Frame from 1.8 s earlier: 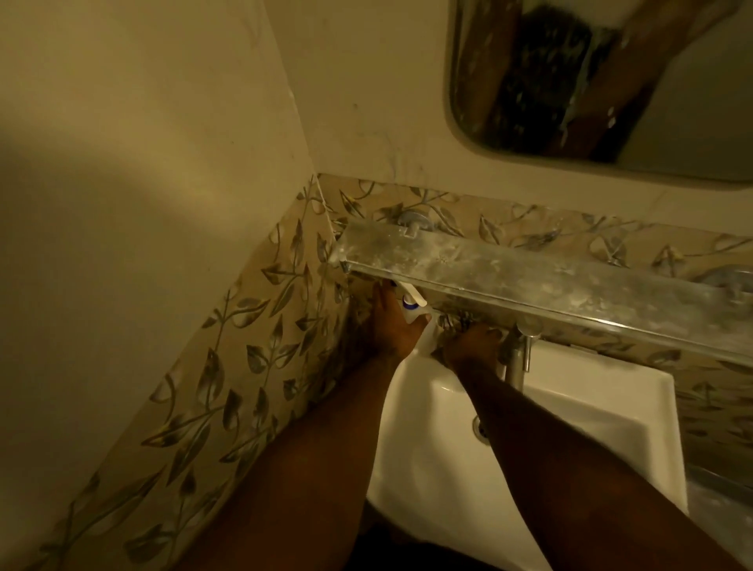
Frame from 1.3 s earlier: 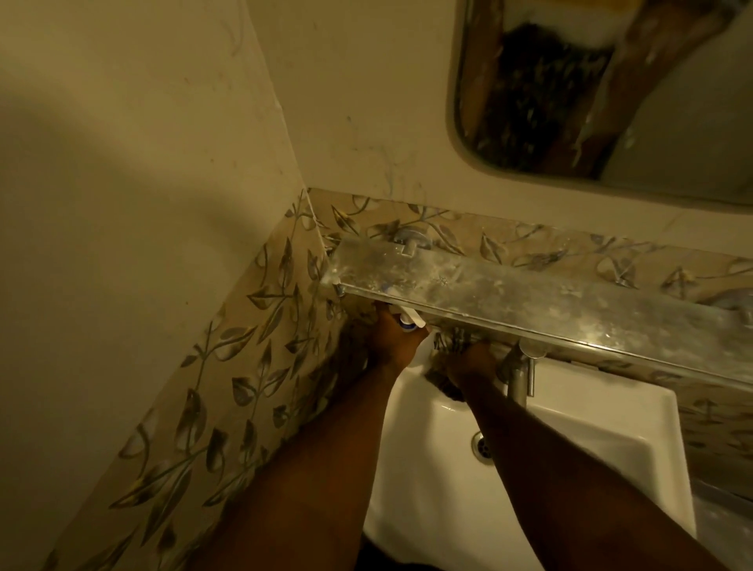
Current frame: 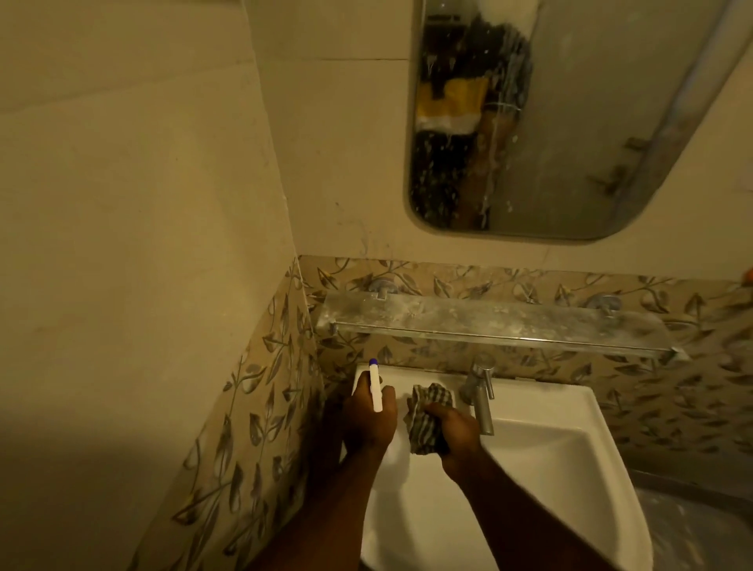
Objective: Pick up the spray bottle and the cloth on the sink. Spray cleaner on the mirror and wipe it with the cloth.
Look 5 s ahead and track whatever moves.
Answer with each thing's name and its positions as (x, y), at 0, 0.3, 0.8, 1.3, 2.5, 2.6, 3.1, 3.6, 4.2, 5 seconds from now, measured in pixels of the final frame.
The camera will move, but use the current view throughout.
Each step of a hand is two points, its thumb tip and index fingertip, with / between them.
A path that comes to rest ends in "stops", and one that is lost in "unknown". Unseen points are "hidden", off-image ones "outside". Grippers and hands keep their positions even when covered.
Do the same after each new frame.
white spray bottle with blue nozzle: (381, 424) (390, 422) (455, 370) (524, 195) (616, 230) (613, 247) (604, 315) (598, 291) (432, 55) (362, 36)
checkered cloth: (429, 418) (445, 422) (497, 348) (602, 153) (717, 153) (715, 172) (703, 226) (679, 231) outside outside
left hand: (390, 388)/(378, 381) (398, 378)/(387, 365) (461, 298)/(463, 301) (545, 39)/(560, 71) (658, 74)/(658, 122) (655, 100)/(650, 144) (655, 191)/(639, 225) (615, 182)/(626, 204) outside outside
right hand: (423, 411)/(425, 411) (433, 408)/(432, 409) (488, 334)/(479, 331) (617, 121)/(597, 121) (748, 112)/(727, 115) (737, 135)/(719, 137) (724, 194)/(697, 197) (691, 208)/(685, 200) outside outside

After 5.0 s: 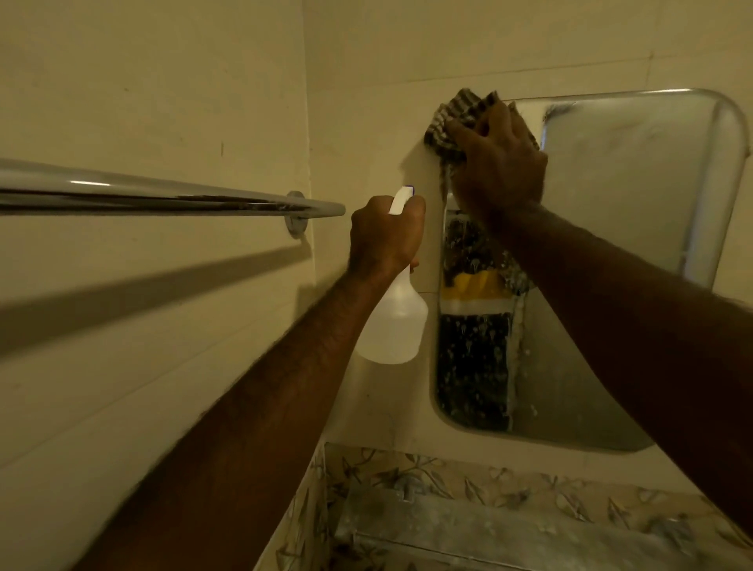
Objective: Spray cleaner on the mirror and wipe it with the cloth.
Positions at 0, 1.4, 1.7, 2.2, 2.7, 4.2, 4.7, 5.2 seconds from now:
white spray bottle with blue nozzle: (397, 290) (393, 400) (398, 433) (421, 464) (468, 477) (549, 493) (498, 483) (456, 472)
checkered cloth: (465, 125) (453, 321) (458, 360) (468, 395) (514, 408) (641, 404) (630, 383) (539, 361)
left hand: (409, 198)/(417, 217) (405, 315)/(411, 335) (410, 349)/(414, 367) (432, 374)/(433, 389) (480, 383)/(481, 397) (568, 400)/(570, 421) (513, 386)/(517, 408) (471, 380)/(475, 398)
right hand: (462, 153)/(458, 116) (436, 337)/(437, 322) (436, 383)/(434, 370) (456, 437)/(440, 423) (508, 458)/(491, 440) (662, 425)/(640, 402) (629, 404)/(640, 383) (528, 384)/(538, 357)

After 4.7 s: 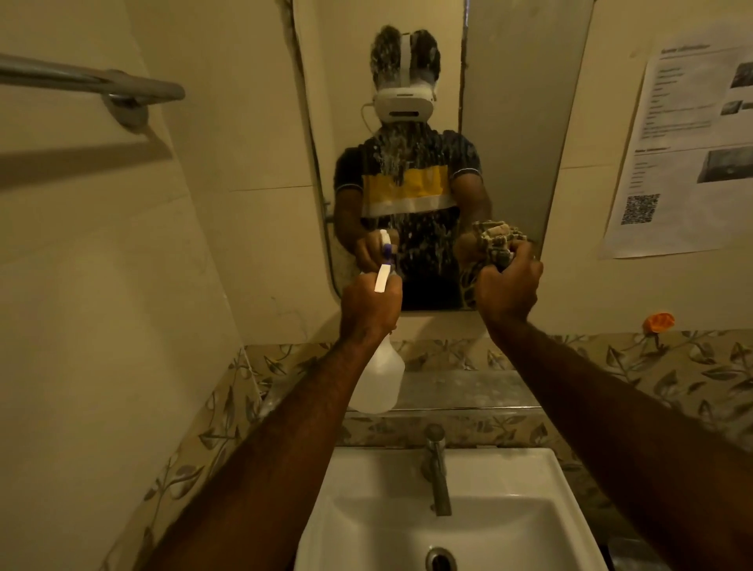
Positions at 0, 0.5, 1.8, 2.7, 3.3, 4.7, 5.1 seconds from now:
white spray bottle with blue nozzle: (380, 348) (345, 347) (336, 338) (411, 313) (361, 285) (383, 262) (417, 237)
checkered cloth: (497, 251) (420, 242) (379, 215) (520, 207) (443, 142) (469, 118) (533, 101)
left hand: (393, 267)/(396, 285) (355, 266)/(360, 283) (341, 258)/(346, 273) (428, 226)/(431, 243) (369, 195)/(376, 215) (392, 164)/(398, 184) (433, 135)/(426, 151)
right hand: (493, 269)/(505, 250) (411, 264)/(420, 239) (382, 267)/(374, 247) (503, 238)/(501, 219) (428, 167)/(456, 122) (450, 165)/(443, 119) (486, 142)/(505, 89)

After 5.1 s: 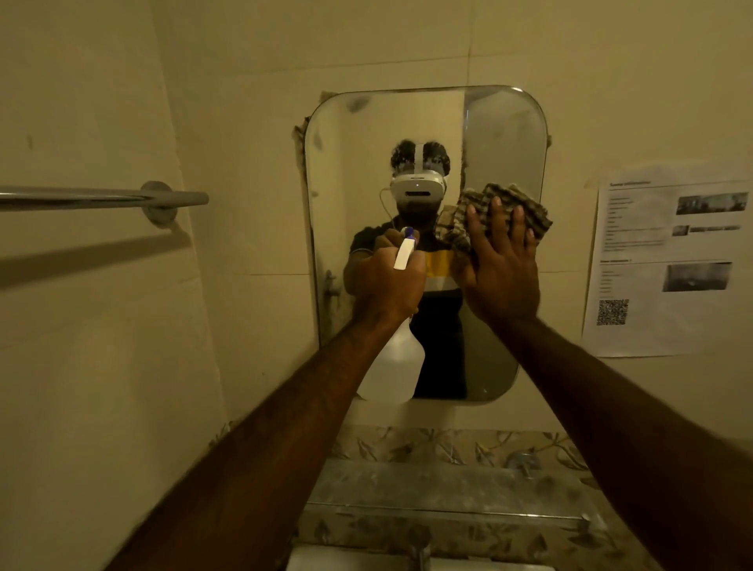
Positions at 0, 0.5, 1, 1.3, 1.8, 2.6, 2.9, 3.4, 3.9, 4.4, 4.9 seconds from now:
white spray bottle with blue nozzle: (397, 330) (360, 309) (367, 328) (376, 328) (307, 289) (270, 356) (281, 400) (327, 442) (376, 453) (397, 415) (380, 269)
checkered cloth: (500, 219) (440, 130) (433, 244) (490, 206) (423, 108) (327, 236) (334, 302) (380, 362) (447, 379) (507, 354) (525, 160)
left hand: (412, 244)/(408, 254) (372, 221)/(376, 231) (386, 242)/(392, 259) (393, 238)/(394, 253) (319, 197)/(322, 211) (283, 276)/(288, 297) (296, 317)/(299, 332) (342, 356)/(344, 369) (397, 365)/(399, 385) (419, 328)/(422, 347) (408, 173)/(407, 193)
right hand: (461, 249)/(477, 207) (405, 173)/(413, 125) (413, 288)/(403, 252) (456, 242)/(469, 199) (386, 142)/(402, 97) (317, 272)/(303, 238) (327, 338)/(313, 307) (374, 403)/(358, 372) (423, 415)/(427, 377) (475, 338)/(511, 329) (484, 159)/(523, 126)

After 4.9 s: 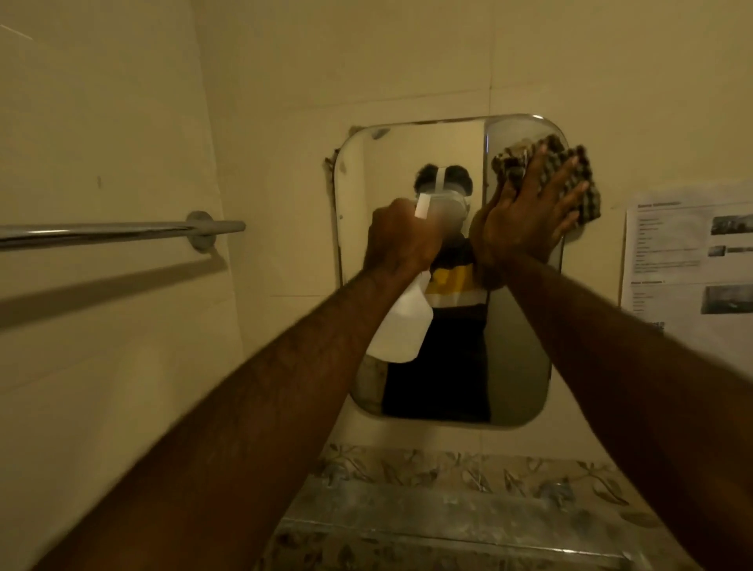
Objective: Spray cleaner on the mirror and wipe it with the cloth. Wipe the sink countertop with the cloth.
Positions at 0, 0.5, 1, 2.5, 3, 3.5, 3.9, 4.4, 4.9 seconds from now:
white spray bottle with blue nozzle: (406, 292) (329, 265) (287, 316) (275, 544) outside outside outside outside outside
checkered cloth: (548, 185) (452, 126) (355, 199) (354, 440) outside outside outside outside outside
left hand: (433, 201)/(432, 219) (343, 171)/(346, 187) (296, 229)/(301, 252) (290, 445)/(291, 479) outside outside outside outside outside
right hand: (507, 184)/(545, 152) (414, 157)/(426, 111) (338, 243)/(324, 202) (375, 422)/(357, 417) outside outside outside outside outside

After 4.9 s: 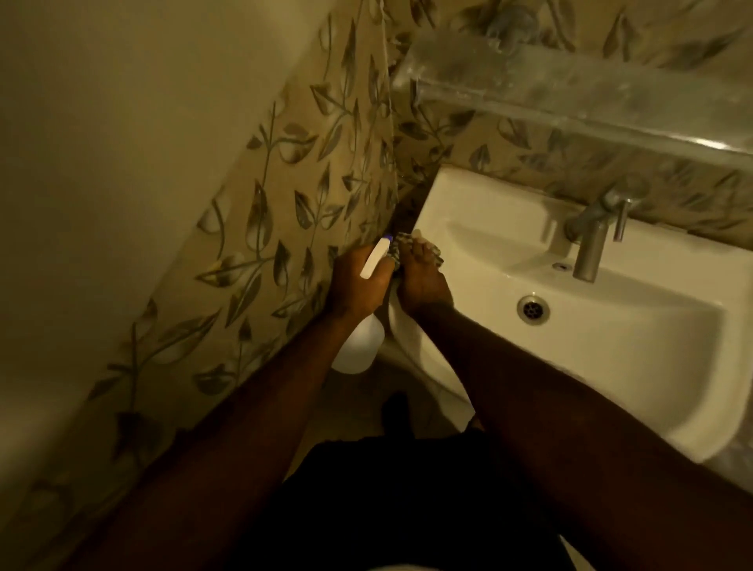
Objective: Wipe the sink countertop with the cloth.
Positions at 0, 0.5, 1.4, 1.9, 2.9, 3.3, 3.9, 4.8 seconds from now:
white spray bottle with blue nozzle: (361, 318) (361, 363) (456, 413) (532, 411) (642, 341) (654, 315) (592, 315) (516, 305)
checkered cloth: (418, 251) (410, 339) (520, 415) (645, 437) (738, 311) (720, 265) (629, 240) (582, 265)
left hand: (386, 254)/(383, 255) (394, 312)/(392, 324) (517, 377)/(507, 383) (616, 383)/(597, 393) (734, 311)/(724, 321) (724, 280)/(710, 295) (651, 270)/(643, 282) (565, 258)/(557, 267)
right hand: (401, 267)/(405, 239) (404, 355)/(399, 321) (512, 444)/(524, 402) (618, 451)/(650, 426) (708, 324)/(737, 301) (705, 266)/(745, 253) (586, 256)/(609, 223) (530, 274)/(550, 249)

